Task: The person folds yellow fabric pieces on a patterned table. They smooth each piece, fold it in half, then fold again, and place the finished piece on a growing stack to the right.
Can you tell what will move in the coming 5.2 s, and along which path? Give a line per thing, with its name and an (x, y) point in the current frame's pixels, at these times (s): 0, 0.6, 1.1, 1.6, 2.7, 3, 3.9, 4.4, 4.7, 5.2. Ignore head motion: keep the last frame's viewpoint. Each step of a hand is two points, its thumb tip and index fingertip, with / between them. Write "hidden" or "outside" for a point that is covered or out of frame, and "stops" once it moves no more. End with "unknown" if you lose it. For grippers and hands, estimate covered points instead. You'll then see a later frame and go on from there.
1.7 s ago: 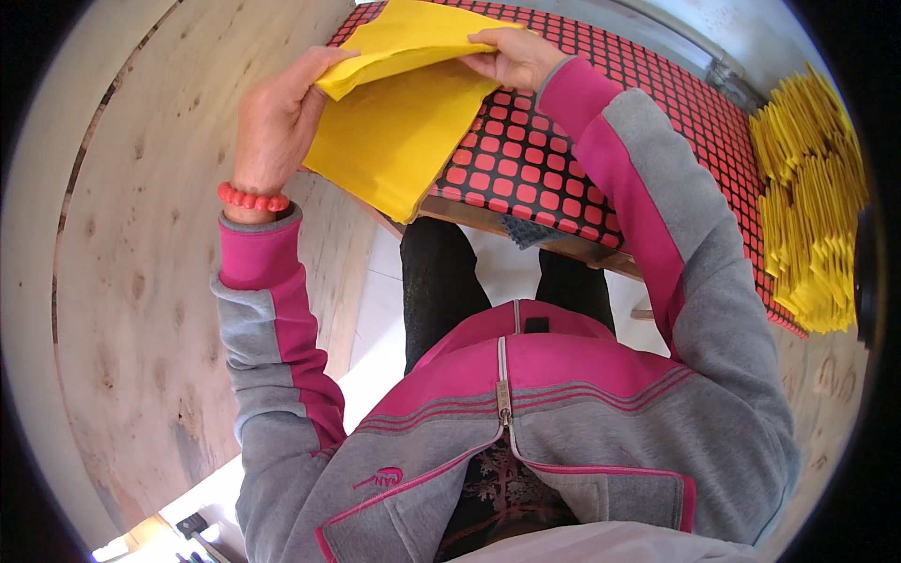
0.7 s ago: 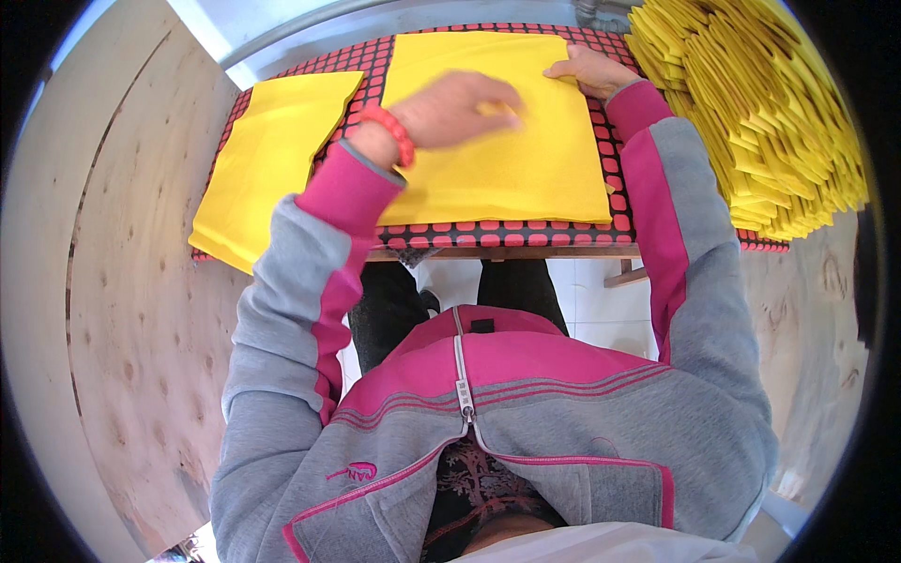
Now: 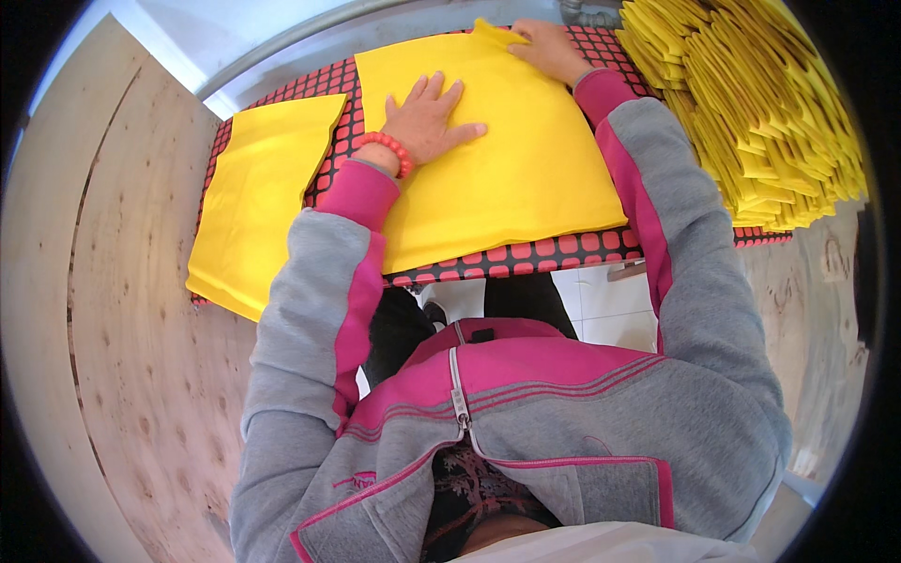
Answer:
yellow fabric piece: (481, 138) (483, 139) (484, 144) (487, 138) (493, 138) (498, 139) (493, 145) (487, 152) (496, 149) (499, 152)
left hand: (476, 131)/(455, 85) (472, 129)/(453, 84) (482, 144)/(470, 92) (488, 157)/(473, 99) (478, 151)/(458, 101) (483, 151)/(465, 96) (481, 155)/(466, 104) (485, 165)/(474, 109) (481, 163)/(474, 106) (475, 166)/(471, 107)
right hand: (508, 46)/(509, 41) (514, 42)/(516, 43) (515, 72)/(515, 60) (547, 94)/(560, 87) (532, 42)/(542, 48) (525, 65)/(531, 57) (567, 74)/(572, 82) (578, 114)/(581, 107) (607, 121)/(607, 137) (622, 157)/(631, 166)

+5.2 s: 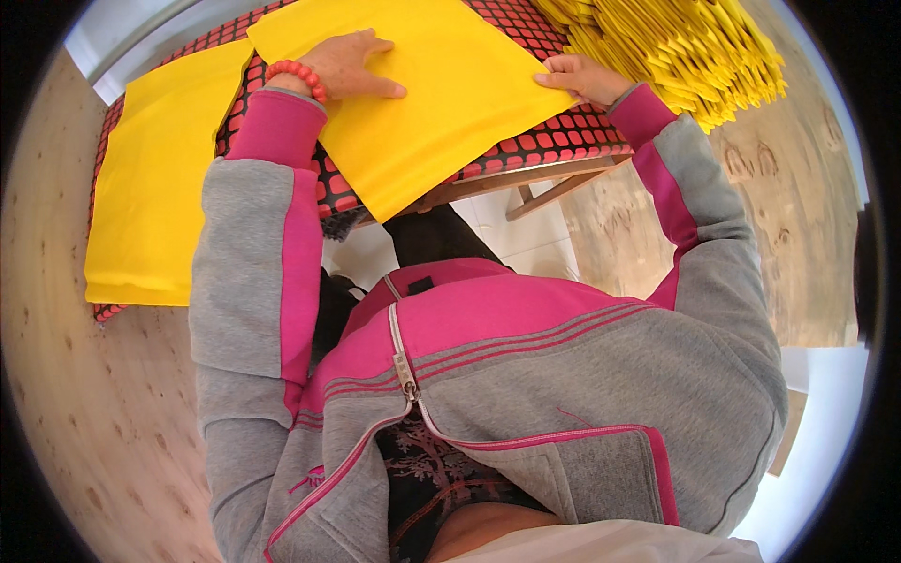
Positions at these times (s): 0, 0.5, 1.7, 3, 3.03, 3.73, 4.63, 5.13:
yellow fabric piece: (415, 82) (419, 75) (422, 72) (394, 90) (392, 90) (441, 88) (433, 80) (427, 73)
left hand: (396, 93)/(386, 43) (405, 100)/(392, 49) (401, 96)/(383, 49) (475, 128)/(465, 95) (471, 125)/(463, 98) (416, 139)/(413, 147) (306, 185)/(313, 160) (279, 117)/(279, 110)
right hand: (535, 79)/(542, 88) (526, 66)/(542, 75) outside/(466, 10) (485, 60)/(476, 57) (488, 62)/(478, 59) (511, 220)/(508, 198) (573, 120)/(563, 109) (559, 69)/(548, 61)

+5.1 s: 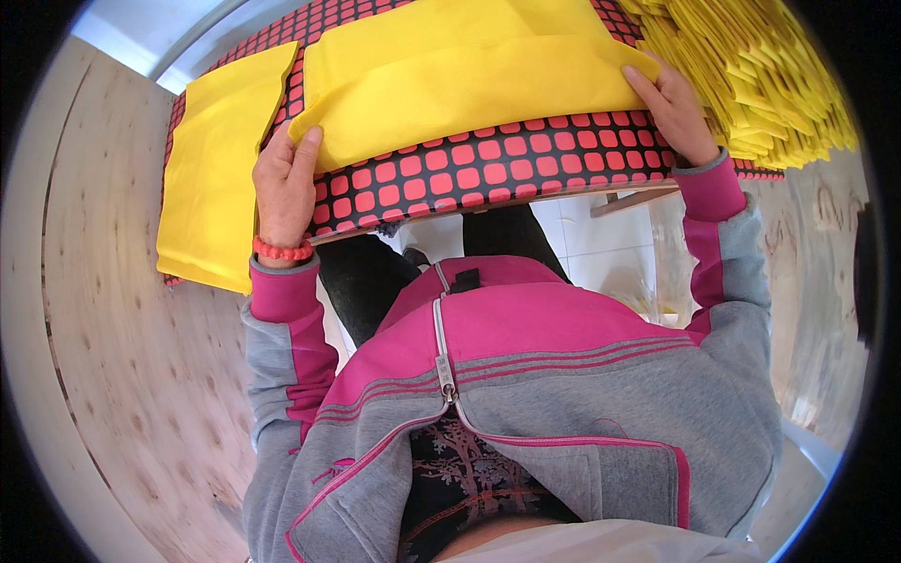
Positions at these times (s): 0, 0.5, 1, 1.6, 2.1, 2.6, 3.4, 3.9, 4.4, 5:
yellow fabric piece: (465, 77) (461, 71) (468, 73) (451, 74) (447, 75) (452, 74) (474, 61) (464, 69) stops
left hand: (313, 131)/(318, 120) (321, 120)/(311, 135) (317, 135)/(298, 101) (319, 136)/(296, 101) (526, 184)/(505, 104) (505, 184)/(473, 104) (469, 178)/(450, 114) (370, 166)/(323, 121) (490, 184)/(463, 110) (393, 164)/(350, 114)
right hand: (626, 71)/(616, 59) (607, 60)/(613, 53) (609, 68)/(616, 41) (607, 60)/(612, 34) (611, 58)/(611, 35) (617, 62)/(621, 39) (482, 155)/(486, 99) (601, 135)/(631, 92) (504, 154)/(505, 105) (607, 121)/(627, 86)

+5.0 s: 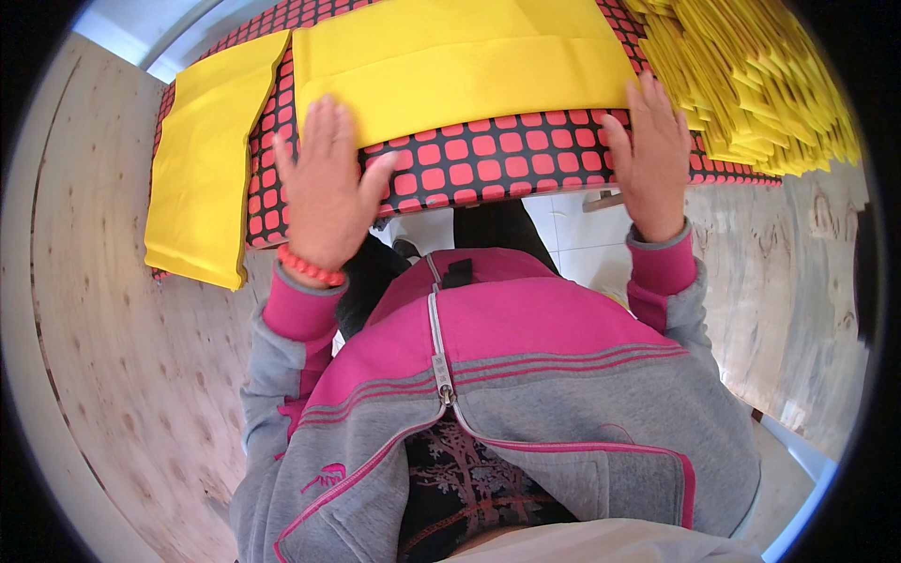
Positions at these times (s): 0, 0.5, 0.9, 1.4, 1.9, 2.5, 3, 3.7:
yellow fabric piece: (462, 59) (468, 62) (462, 63) (452, 61) (454, 43) (485, 82) (447, 131) (440, 156)
left hand: (385, 157)/(341, 105) (421, 169)/(399, 102) (358, 166)/(329, 114) (403, 133)/(424, 84) (382, 112)/(414, 75) (366, 154)/(365, 121) (400, 205)/(424, 181) (330, 158)/(357, 132)
right hand: (606, 119)/(628, 85) (574, 135)/(582, 93) (621, 127)/(641, 94) (576, 115)/(577, 66) (600, 96)/(587, 60) (511, 219)/(509, 204) (483, 287)/(459, 245) (490, 215)/(476, 199)

